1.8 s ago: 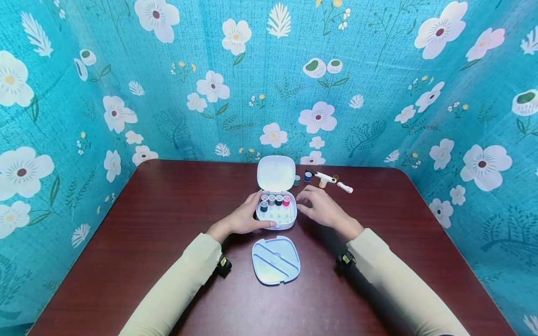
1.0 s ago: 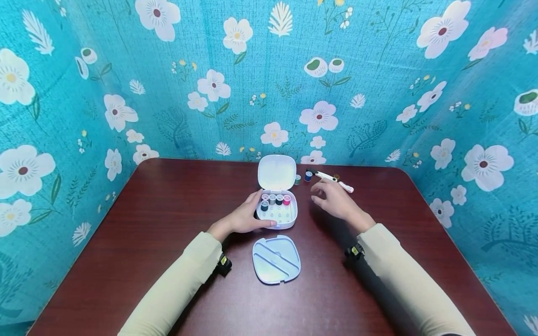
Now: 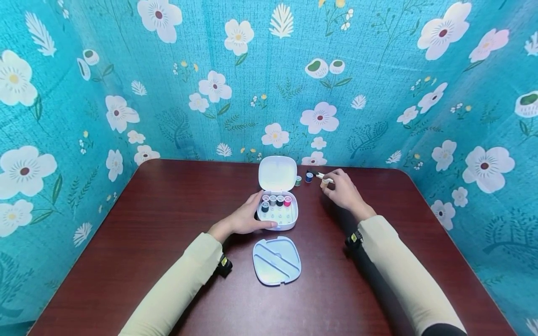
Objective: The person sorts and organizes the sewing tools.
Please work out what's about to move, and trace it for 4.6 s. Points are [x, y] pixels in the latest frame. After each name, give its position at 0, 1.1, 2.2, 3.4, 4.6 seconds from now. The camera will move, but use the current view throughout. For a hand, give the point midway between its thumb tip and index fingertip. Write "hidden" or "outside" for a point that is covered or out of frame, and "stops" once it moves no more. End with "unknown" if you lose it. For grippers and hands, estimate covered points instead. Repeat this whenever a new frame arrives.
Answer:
peach thread spool: [324, 184] [324, 184] [321, 189] [314, 191] [302, 195]
right hand: [328, 184] [328, 183] [326, 186] [320, 187] [306, 191]

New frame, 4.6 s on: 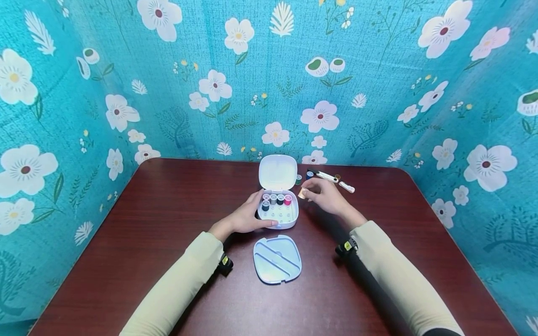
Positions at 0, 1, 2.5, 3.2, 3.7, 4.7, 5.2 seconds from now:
peach thread spool: [303, 194] [295, 197] [275, 203] stops
right hand: [307, 190] [297, 192] [277, 202] stops

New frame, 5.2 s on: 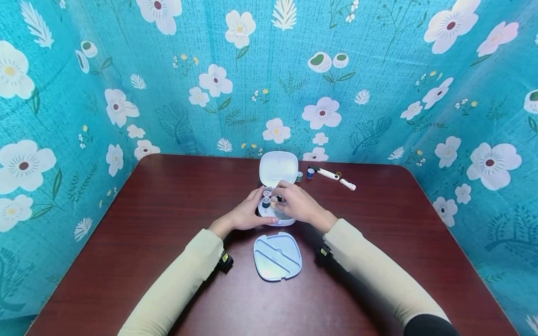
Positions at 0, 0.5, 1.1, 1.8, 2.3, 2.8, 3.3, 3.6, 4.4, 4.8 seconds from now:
right hand: [277, 202] [284, 200] [292, 199] [300, 199] [310, 194] [318, 183] [319, 177] [319, 174] [315, 170] [314, 173]

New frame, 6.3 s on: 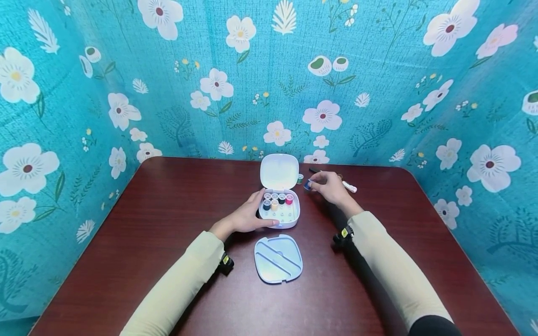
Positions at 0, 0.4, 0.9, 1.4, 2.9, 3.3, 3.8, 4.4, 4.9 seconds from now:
dark blue thread spool: [308, 186] [305, 188] [301, 191] [298, 191] [285, 201] [284, 203] stops
right hand: [314, 182] [310, 184] [305, 188] [301, 188] [289, 201] [287, 203] stops

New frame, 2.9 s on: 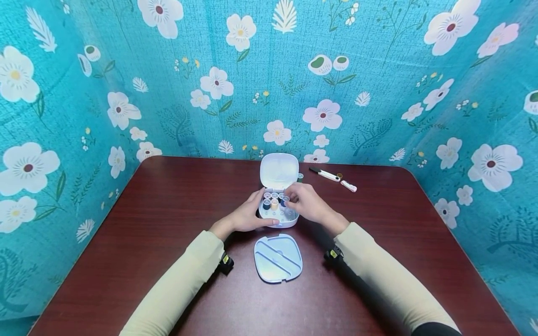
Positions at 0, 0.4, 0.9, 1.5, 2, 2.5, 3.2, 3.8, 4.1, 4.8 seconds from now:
right hand: [289, 200] [287, 202] [286, 203] [285, 203] [285, 204] [288, 201] [296, 198] [306, 198] [309, 196] [316, 188]

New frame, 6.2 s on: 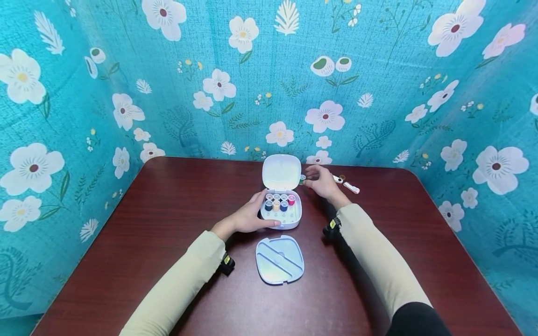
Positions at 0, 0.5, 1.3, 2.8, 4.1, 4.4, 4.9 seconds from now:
green thread spool: [303, 179] [303, 180] [302, 185] [300, 191] [294, 201] stops
right hand: [309, 176] [306, 179] [308, 183] [305, 189] [298, 200] [297, 201] [295, 203]

